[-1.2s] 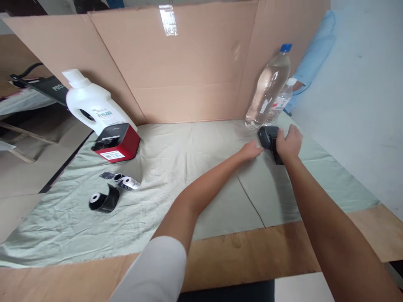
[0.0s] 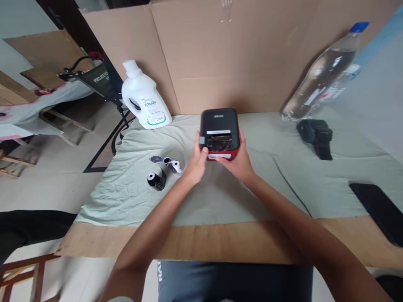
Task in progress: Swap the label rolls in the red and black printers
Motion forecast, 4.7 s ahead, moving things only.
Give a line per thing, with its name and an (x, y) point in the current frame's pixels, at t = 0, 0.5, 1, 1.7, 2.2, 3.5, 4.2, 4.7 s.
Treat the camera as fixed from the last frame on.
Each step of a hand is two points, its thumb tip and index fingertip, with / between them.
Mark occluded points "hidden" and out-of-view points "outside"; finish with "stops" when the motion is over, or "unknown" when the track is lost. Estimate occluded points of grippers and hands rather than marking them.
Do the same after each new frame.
red label printer: (220, 134) (239, 152) stops
left hand: (205, 146)/(198, 131) (231, 168)/(221, 148) (233, 171)/(220, 149) (230, 173)/(219, 152) (230, 173)/(224, 158) (229, 172)/(223, 159) (229, 171)/(225, 157) (230, 171)/(226, 156)
right hand: (214, 157)/(237, 124) (238, 174)/(257, 145) (237, 174)/(254, 145) (235, 177)/(254, 148) (235, 177)/(251, 151) (247, 170)/(252, 149) (242, 145)/(235, 143) (233, 156)/(234, 151)

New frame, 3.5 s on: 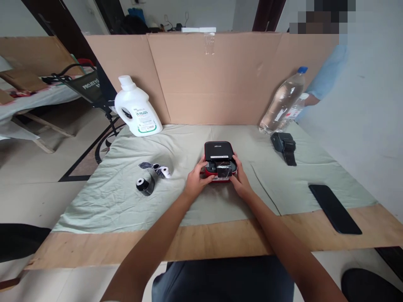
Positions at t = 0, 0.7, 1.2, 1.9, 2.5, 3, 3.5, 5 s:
red label printer: (219, 161) (217, 160) (218, 160) (218, 157) (216, 156) (215, 156) (220, 152) (219, 156)
thick black label roll: (144, 185) (144, 185) (144, 185) (144, 185) (144, 185) (144, 186) (180, 166) (220, 164)
thin black label roll: hidden (219, 164) (221, 162) (156, 138) (156, 150) stops
left hand: (213, 176)/(208, 164) (213, 175)/(209, 163) (213, 175)/(210, 161) (215, 175)/(212, 161) (215, 175)/(214, 159) (215, 171)/(211, 160) (211, 167)/(206, 158) (222, 183)/(224, 180)
right hand: (227, 174)/(231, 155) (223, 152)/(218, 150) (216, 162)/(217, 157) (156, 138)/(159, 138) (156, 152)/(157, 139) (145, 187)/(141, 189) (179, 168)/(189, 160) (221, 148)/(218, 148)

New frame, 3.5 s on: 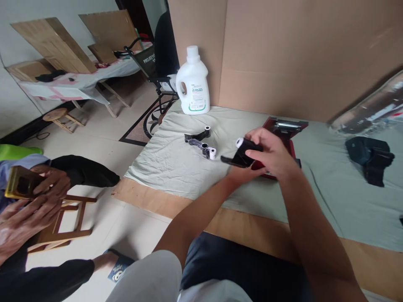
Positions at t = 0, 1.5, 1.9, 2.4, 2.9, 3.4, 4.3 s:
red label printer: (283, 146) (279, 150) (279, 150) (279, 153) (279, 153) (280, 152) (278, 154)
thick black label roll: (246, 151) (279, 159) (279, 159) hidden hidden hidden hidden
left hand: (266, 160)/(261, 149) (275, 181)/(277, 178) (273, 179)/(276, 177) (270, 177)/(273, 175) (265, 166)/(260, 166) (264, 164)/(260, 165) (260, 164)/(259, 166)
right hand: (245, 153)/(257, 146) (284, 141)/(279, 142) (306, 125)/(303, 122) (295, 152)/(294, 139) (296, 151)/(291, 139) (296, 153)/(293, 141) (296, 153)/(294, 145)

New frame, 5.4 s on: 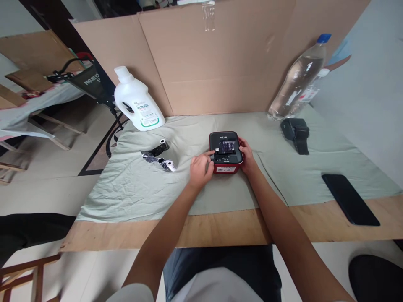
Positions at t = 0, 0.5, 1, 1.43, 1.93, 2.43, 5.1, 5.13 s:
red label printer: (225, 152) (225, 153) (226, 152) (226, 152) (226, 152) (224, 152) (155, 133) (155, 133)
thin black label roll: (163, 145) (163, 145) (163, 145) (163, 145) (161, 145) (134, 162) (139, 162) (139, 162)
left hand: (211, 162)/(210, 165) (211, 163)/(210, 166) (206, 157)/(205, 152) (210, 161)/(210, 151) (161, 147)/(164, 140) (138, 155)/(132, 156) (141, 131)/(135, 121) (141, 133)/(133, 120)
right hand: (238, 147)/(236, 138) (238, 147)/(237, 138) (238, 147)/(236, 139) (238, 146)/(236, 139) (238, 147)/(237, 139) (237, 146)/(236, 139) (188, 133)/(190, 128) (197, 135)/(200, 129)

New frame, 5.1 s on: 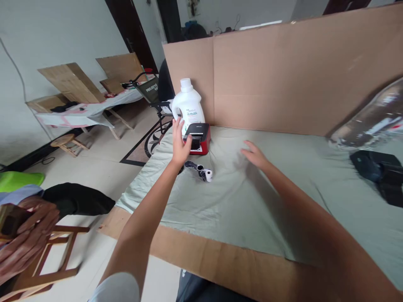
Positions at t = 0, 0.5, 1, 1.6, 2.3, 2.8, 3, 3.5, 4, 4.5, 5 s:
black label printer: (377, 166) (379, 169) (371, 167) (294, 169) (272, 176) (271, 179) stops
left hand: (191, 138)/(187, 125) (207, 221)/(211, 203) (206, 224)/(211, 206) (205, 227)/(209, 210) (205, 228)/(209, 212) (209, 219)/(211, 210) (243, 185)/(245, 181) (261, 173)/(261, 167) (258, 174)/(257, 167) (258, 173)/(255, 171) (254, 174)/(254, 174)
right hand: (240, 150)/(244, 144) (363, 177)/outside (353, 172)/outside (284, 178)/(309, 172) (257, 181)/(281, 179) (286, 180)/(292, 176) (293, 168)/(286, 166) (284, 169)/(277, 163) stops

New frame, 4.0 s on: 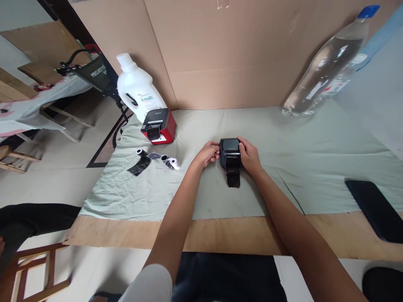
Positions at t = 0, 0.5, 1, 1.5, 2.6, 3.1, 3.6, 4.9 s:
black label printer: (230, 154) (230, 153) (230, 152) (229, 152) (229, 150) (230, 151) (230, 151) (222, 151)
white label roll with black strip: hidden hidden hidden hidden (230, 146) (230, 146) (230, 146) (237, 139)
left hand: (220, 151)/(219, 145) (221, 151)/(218, 149) (218, 152)/(218, 152) (219, 152)/(218, 151) (219, 148)/(220, 139) (222, 143)/(223, 139) unknown
right hand: (239, 142)/(234, 138) (239, 142)/(234, 139) (239, 142)/(234, 138) (238, 143)/(235, 137) (239, 144)/(243, 131) (239, 143)/(241, 131) (238, 143)/(238, 132) (241, 141)/(236, 136)

